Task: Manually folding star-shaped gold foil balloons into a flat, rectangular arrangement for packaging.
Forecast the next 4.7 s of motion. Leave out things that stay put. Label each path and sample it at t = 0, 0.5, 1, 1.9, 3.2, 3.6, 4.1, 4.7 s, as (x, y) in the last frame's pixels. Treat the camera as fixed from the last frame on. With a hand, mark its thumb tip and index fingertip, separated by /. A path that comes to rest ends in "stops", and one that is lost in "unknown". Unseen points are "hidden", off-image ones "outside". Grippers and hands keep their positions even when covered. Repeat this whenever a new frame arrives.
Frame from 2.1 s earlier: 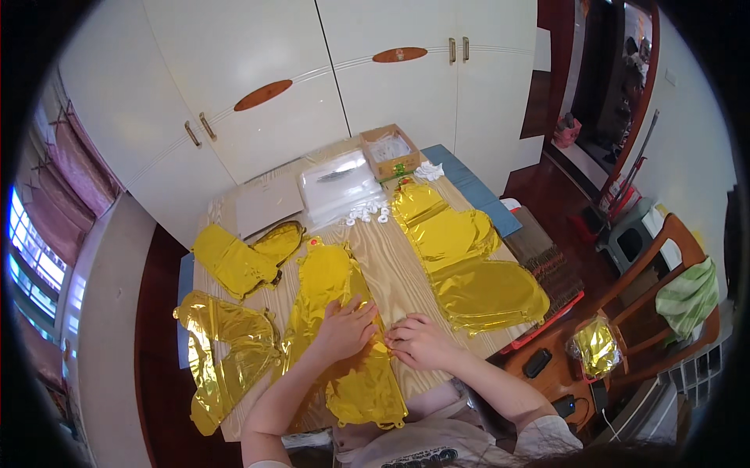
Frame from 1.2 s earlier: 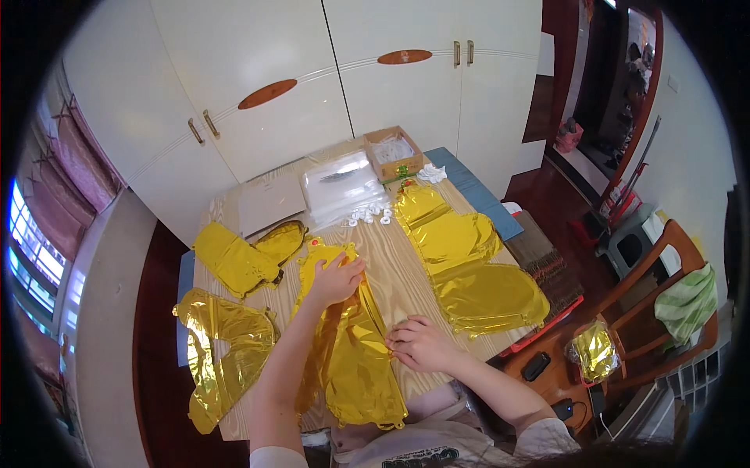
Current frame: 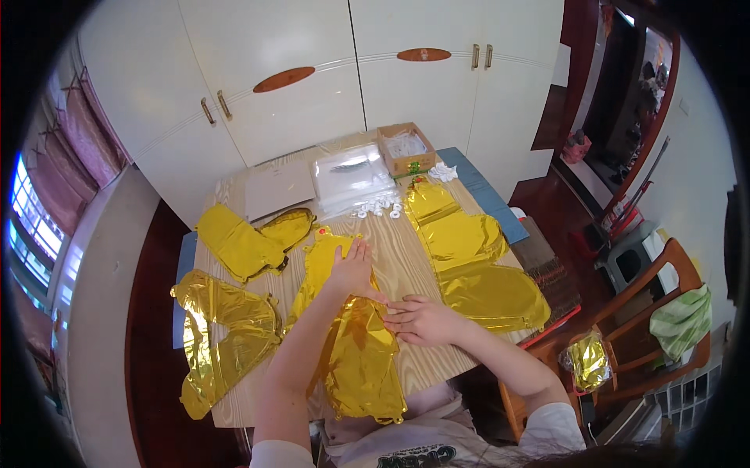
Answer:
right hand: (403, 335)/(387, 325) (414, 358)/(400, 350) (419, 344)/(406, 338) (377, 305)/(381, 277) (447, 400)/(438, 397) (442, 381)/(431, 351) (393, 324)/(393, 290) (392, 339)/(387, 296)

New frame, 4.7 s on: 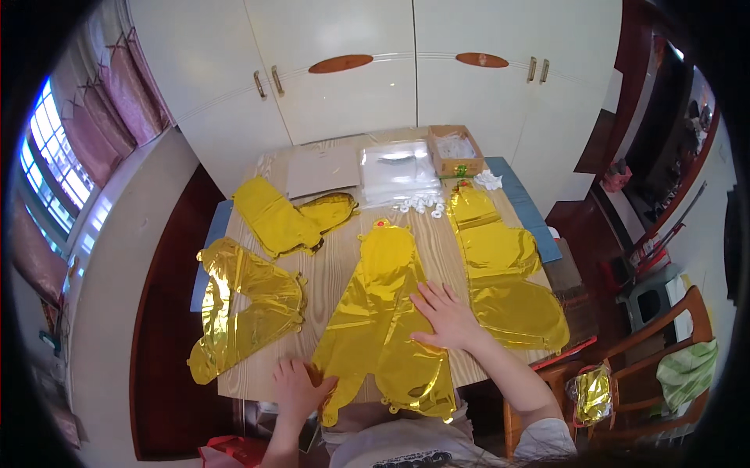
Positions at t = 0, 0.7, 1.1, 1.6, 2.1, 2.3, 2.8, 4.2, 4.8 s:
left hand: (331, 377)/(306, 366) (371, 366)/(371, 360) (424, 357)/(412, 353) (426, 374)/(418, 348) (429, 381)/(424, 347) (430, 382)/(426, 348) (395, 371)/(394, 338) (369, 341)/(373, 317) (379, 362)/(377, 320)
right hand: (414, 336)/(417, 294) (413, 342)/(416, 295) (421, 326)/(422, 303) (395, 311)/(394, 291) (350, 287)/(346, 272) (350, 287)/(347, 275) (432, 332)/(427, 322) (427, 346)/(414, 334) (426, 347)/(416, 337)

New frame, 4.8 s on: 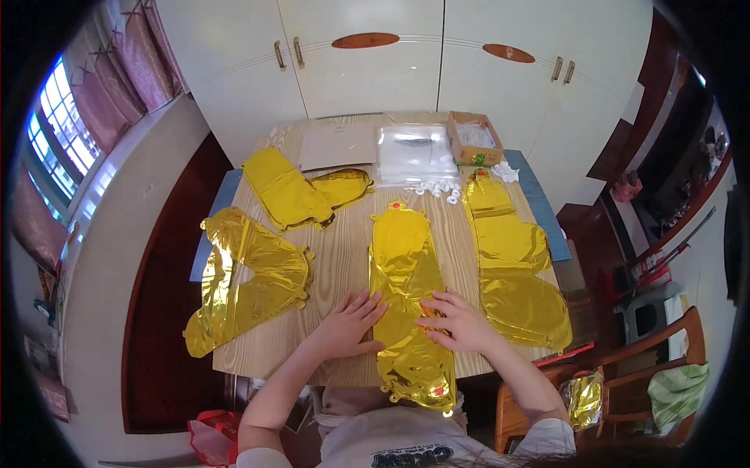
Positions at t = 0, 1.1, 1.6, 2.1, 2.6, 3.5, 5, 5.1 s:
left hand: (382, 346)/(383, 303) (383, 332)/(374, 287) (375, 294)/(364, 252) unknown
right hand: (431, 335)/(421, 323) (430, 337)/(421, 325) (430, 338)/(421, 325) (430, 339)/(423, 326) (431, 339)/(425, 327) (428, 339)/(428, 331) (389, 336)/(377, 323) (388, 343)/(375, 329)

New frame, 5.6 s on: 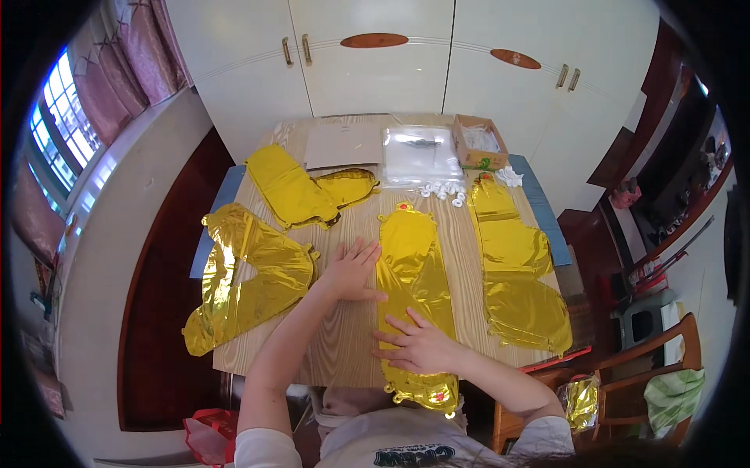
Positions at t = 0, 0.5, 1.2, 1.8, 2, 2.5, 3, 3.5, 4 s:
left hand: (382, 300)/(375, 247) (378, 307)/(380, 284) (383, 289)/(373, 250) (386, 285)/(375, 248) stops
right hand: (393, 365)/(375, 353) (392, 367)/(373, 355) (405, 319)/(394, 308) (425, 226)/(422, 213) (424, 228)/(419, 215) (421, 233)/(414, 220) (449, 323)/(447, 300) (453, 400)/(450, 396) (454, 402)/(454, 400)

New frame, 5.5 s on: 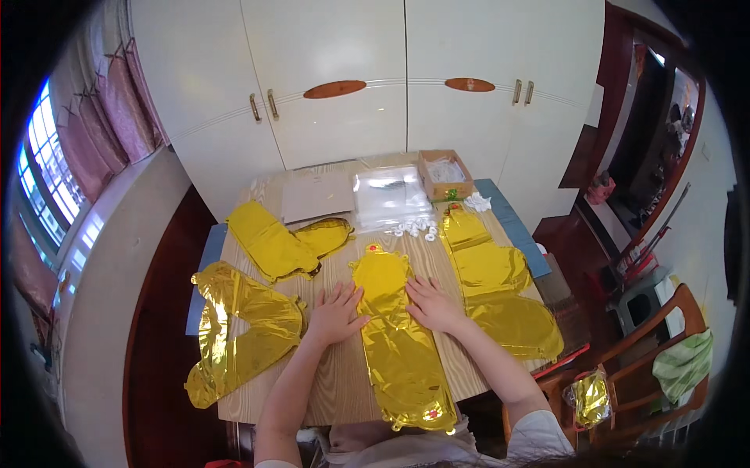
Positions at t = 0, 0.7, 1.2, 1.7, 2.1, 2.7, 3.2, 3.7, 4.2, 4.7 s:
grey cardboard sheet: (318, 197) (318, 197) (318, 197) (318, 197) (318, 197) (314, 195) (317, 196) (318, 198) (311, 193) (249, 257)
left hand: (367, 318)/(358, 288) (367, 319)/(358, 288) (359, 309)/(349, 283) (330, 216)/(326, 201) (327, 214)/(326, 207) (321, 212)/(320, 211) (331, 217)/(325, 215) (352, 217)/(341, 206) (328, 208)/(325, 206) (255, 302)/(256, 279)
right hand: (409, 308)/(409, 285) (383, 314)/(373, 300) (402, 295)/(391, 276) (420, 288)/(415, 275) (422, 289)/(418, 275) (419, 290)/(417, 276) (417, 290)/(417, 274) (418, 291)/(418, 277) (417, 292)/(417, 279) (422, 287)/(420, 275)

